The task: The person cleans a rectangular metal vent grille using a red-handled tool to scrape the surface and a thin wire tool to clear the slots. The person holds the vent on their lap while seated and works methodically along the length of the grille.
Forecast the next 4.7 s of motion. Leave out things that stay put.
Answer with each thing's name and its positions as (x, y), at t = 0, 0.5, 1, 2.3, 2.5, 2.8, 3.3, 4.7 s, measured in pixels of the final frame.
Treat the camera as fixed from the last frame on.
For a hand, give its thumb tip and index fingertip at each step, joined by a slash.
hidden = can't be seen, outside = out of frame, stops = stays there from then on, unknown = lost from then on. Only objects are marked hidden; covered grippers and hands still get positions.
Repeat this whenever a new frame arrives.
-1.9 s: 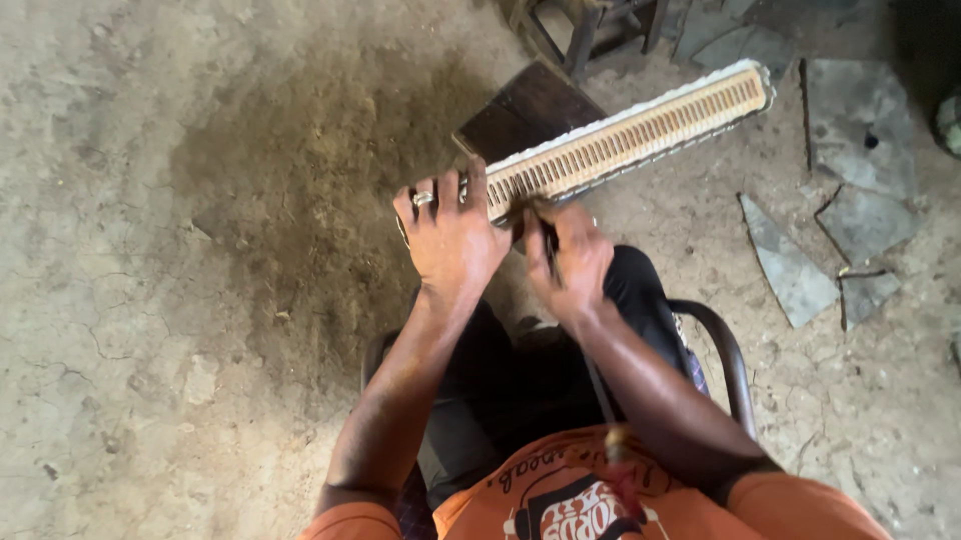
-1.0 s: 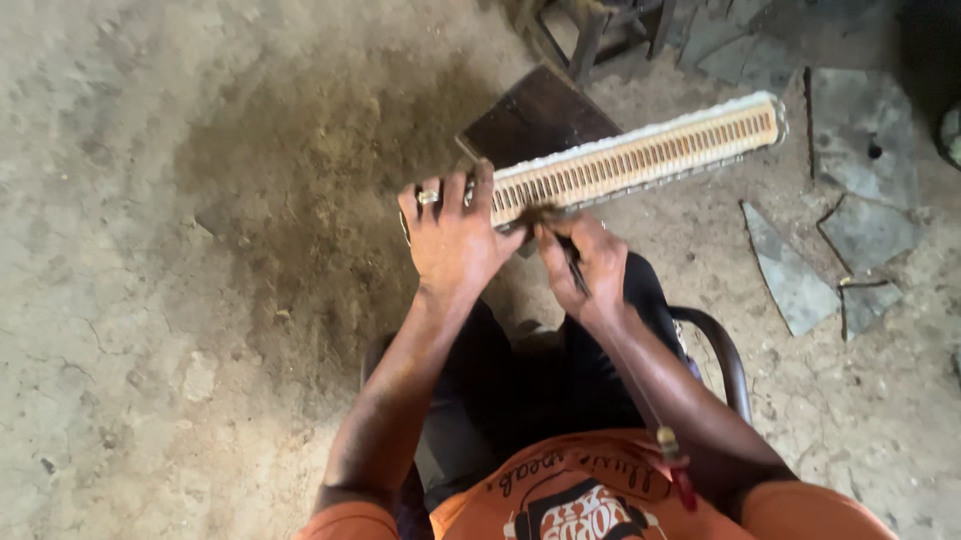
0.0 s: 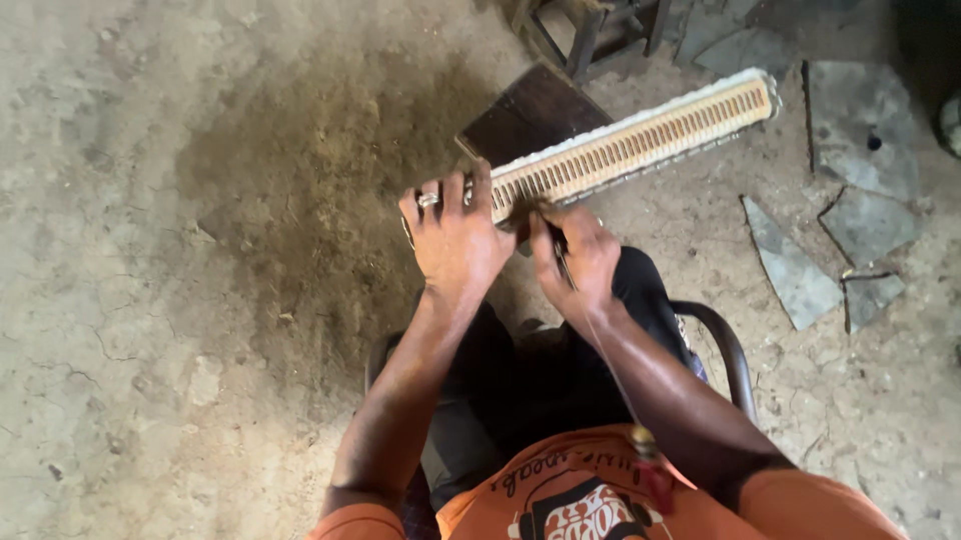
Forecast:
rectangular slotted metal grille (radiator core): (589, 160) (594, 164) (595, 166) (599, 164) (603, 161) (606, 169) (605, 161) (610, 171)
thin metal rod with red ring handle: (598, 345) (612, 345) (614, 337) (579, 359) (578, 354) (572, 356) (570, 359) (585, 360)
left hand: (524, 208)/(482, 161) (529, 210)/(482, 159) (526, 216)/(485, 164) (525, 230)/(490, 151) (520, 232)/(490, 155) (515, 227)/(494, 155) (524, 231)/(498, 158) (517, 226)/(503, 162)
right hand: (539, 222)/(544, 214) (537, 227)/(544, 223) (539, 227)/(547, 221) (541, 240)/(549, 236) (544, 231)/(553, 230) stops

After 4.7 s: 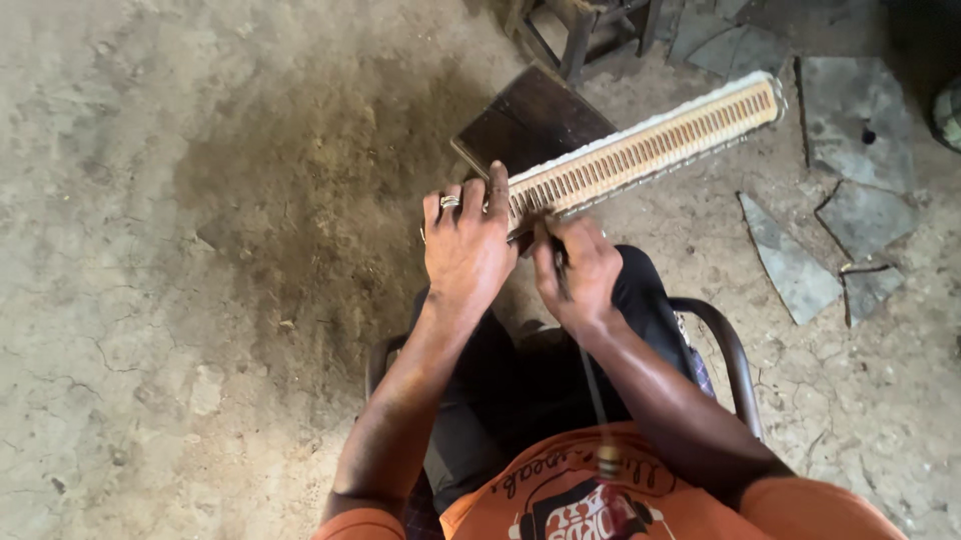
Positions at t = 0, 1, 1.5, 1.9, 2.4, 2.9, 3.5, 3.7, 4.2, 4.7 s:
rectangular slotted metal grille (radiator core): (604, 168) (593, 172) (585, 176) (585, 169) (592, 168) stops
thin metal rod with red ring handle: (584, 357) (900, 404) (807, 419) (751, 427) (697, 436) (633, 340) (564, 347) (563, 349) (559, 349) (560, 358)
right hand: (542, 230)/(550, 227) (591, 341)/(584, 345) (589, 337)/(584, 352) (572, 346)/(570, 363) (567, 333)/(567, 354) (547, 240)/(560, 246) (528, 234)/(539, 232) stops

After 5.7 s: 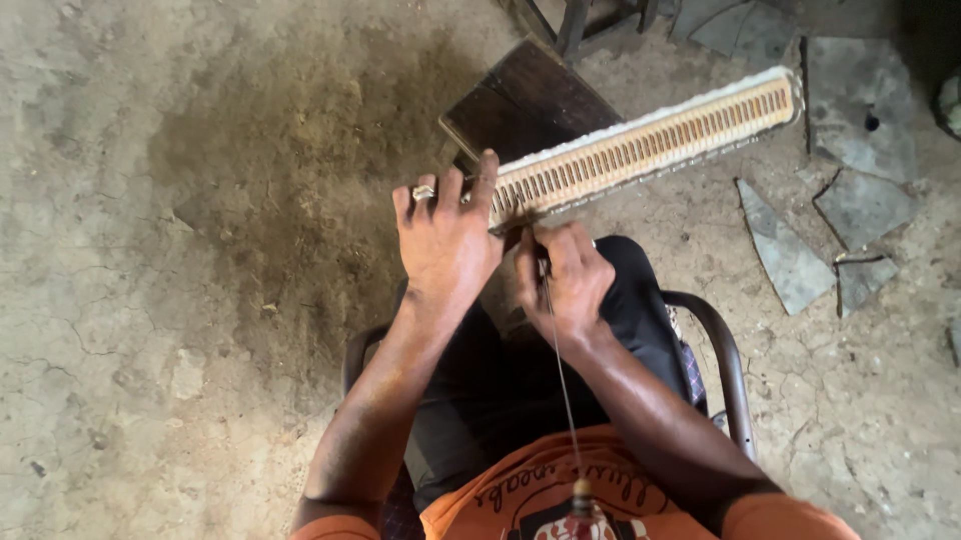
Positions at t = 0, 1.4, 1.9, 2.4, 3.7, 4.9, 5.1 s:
rectangular slotted metal grille (radiator core): (602, 160) (683, 205) (699, 117) (637, 123) (668, 200) (653, 244) (628, 225)
thin metal rod with red ring handle: (560, 369) (790, 391) (790, 367) (783, 313) (761, 415) (752, 452) (745, 432)
left hand: (490, 217)/(488, 153) (609, 290)/(583, 199) (600, 201)/(553, 111) (549, 152)/(514, 73) (604, 269)/(542, 203) (600, 334)/(545, 247) (567, 297)/(517, 232)
right hand: (527, 236)/(536, 232) (784, 269)/(779, 292) (729, 237)/(730, 239) (666, 241)/(669, 246) (683, 328)/(689, 329) (670, 348)/(673, 348) (670, 330)/(674, 333)

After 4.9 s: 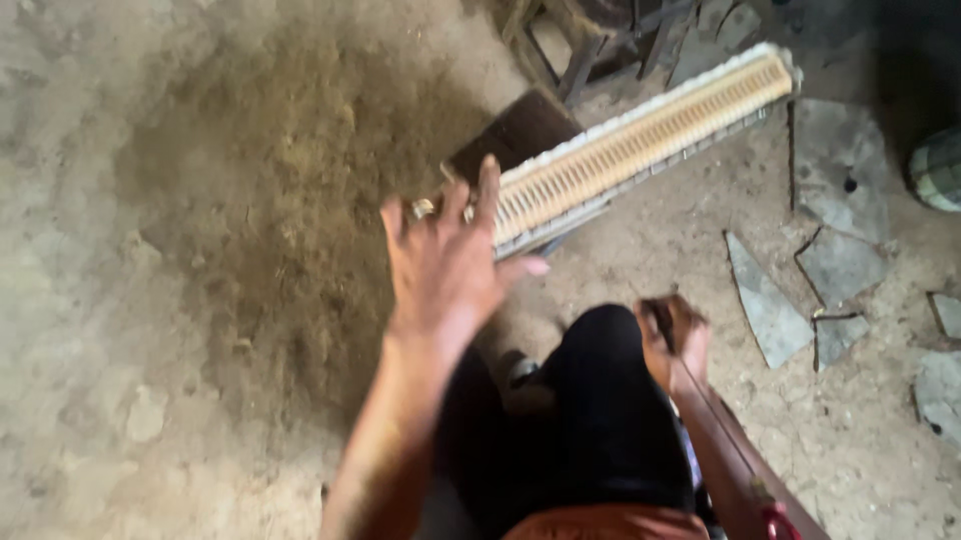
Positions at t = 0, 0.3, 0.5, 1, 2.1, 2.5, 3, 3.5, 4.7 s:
rectangular slotted metal grille (radiator core): (604, 162) (581, 143) (519, 146) (503, 161) (599, 105) (605, 103) (598, 103) (598, 105) (611, 113)
thin metal rod with red ring handle: (715, 417) (708, 395) (743, 374) (797, 367) (613, 303) (605, 300) (571, 290) (564, 302) (616, 309)
left hand: (541, 262)/(488, 160) (514, 223)/(461, 145) (495, 170)/(447, 119) (496, 146)/(437, 106) (509, 167)/(463, 106) (509, 167)/(464, 109) (508, 165)/(465, 107) (505, 166)/(466, 108) (504, 174)/(466, 113)
right hand: (641, 303)/(646, 304) (642, 283)/(647, 287) (669, 242)/(671, 247) (726, 225)/(728, 235) (562, 171)/(577, 185) (563, 161)/(574, 169) (556, 158)/(565, 160) (557, 166)/(564, 169) (572, 184)/(574, 197)

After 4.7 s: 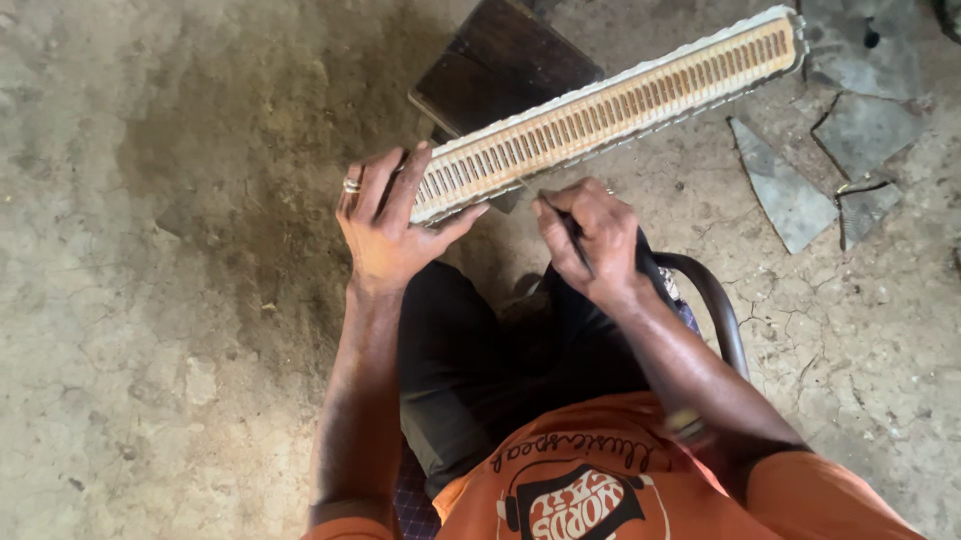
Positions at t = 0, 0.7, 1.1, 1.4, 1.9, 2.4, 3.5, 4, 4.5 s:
rectangular slotted metal grille (radiator core): (577, 121) (573, 140) (565, 132) (550, 150) (548, 137) stops
thin metal rod with red ring handle: (619, 322) (720, 303) (653, 307) (630, 315) (593, 323) (596, 323) (614, 307) (595, 319) (565, 340)
left hand: (475, 202)/(421, 149) (482, 211)/(428, 155) (468, 201)/(414, 141) (485, 210)/(410, 140) stops
right hand: (549, 200)/(553, 210) (603, 189)/(609, 200) (573, 191)/(581, 195) (548, 202)/(557, 207) (534, 193)/(542, 193) (536, 198)/(542, 196) (535, 195)/(540, 184) (541, 198)/(546, 193) (533, 199)/(540, 198)

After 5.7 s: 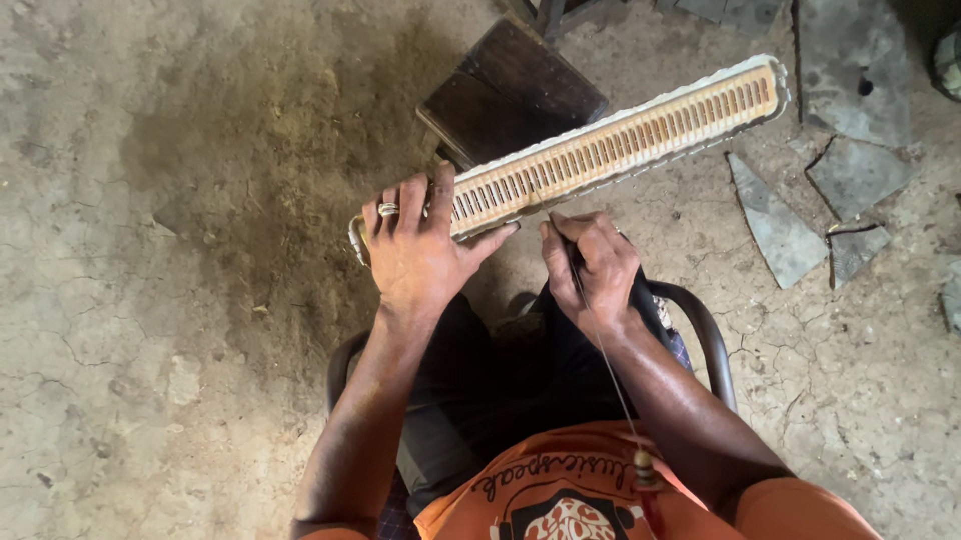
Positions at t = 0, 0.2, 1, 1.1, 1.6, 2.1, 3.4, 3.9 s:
thin metal rod with red ring handle: (604, 353) (604, 359) (618, 347) (616, 333) (561, 361) (627, 348) (613, 341) (619, 328)

